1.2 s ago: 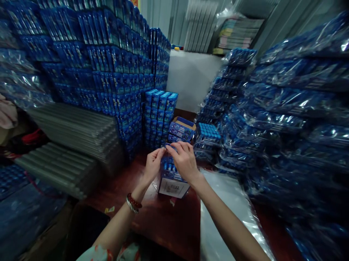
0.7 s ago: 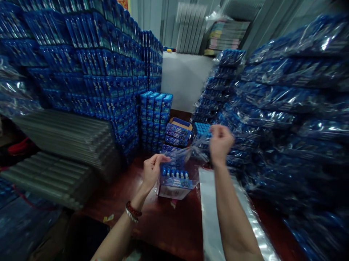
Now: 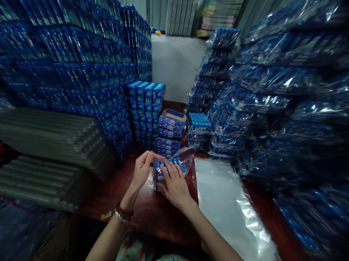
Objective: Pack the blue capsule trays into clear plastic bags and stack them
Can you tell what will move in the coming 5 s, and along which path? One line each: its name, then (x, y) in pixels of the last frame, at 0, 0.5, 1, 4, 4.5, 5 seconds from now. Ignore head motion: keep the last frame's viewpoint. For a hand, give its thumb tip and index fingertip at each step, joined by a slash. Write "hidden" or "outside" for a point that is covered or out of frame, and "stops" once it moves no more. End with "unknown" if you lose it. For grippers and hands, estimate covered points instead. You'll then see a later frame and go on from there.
blue capsule tray: (170, 173) (169, 173) (169, 175) (209, 112) (218, 109) (209, 111)
clear plastic bag: (174, 165) (172, 170) (170, 174) (208, 115) (216, 112) (208, 113)
left hand: (154, 153)/(160, 160) (158, 176)/(163, 184) (154, 187)/(160, 189) (210, 102)/(206, 104) unknown
right hand: (160, 182)/(160, 166) (190, 178)/(185, 171) (184, 176)/(187, 184) unknown

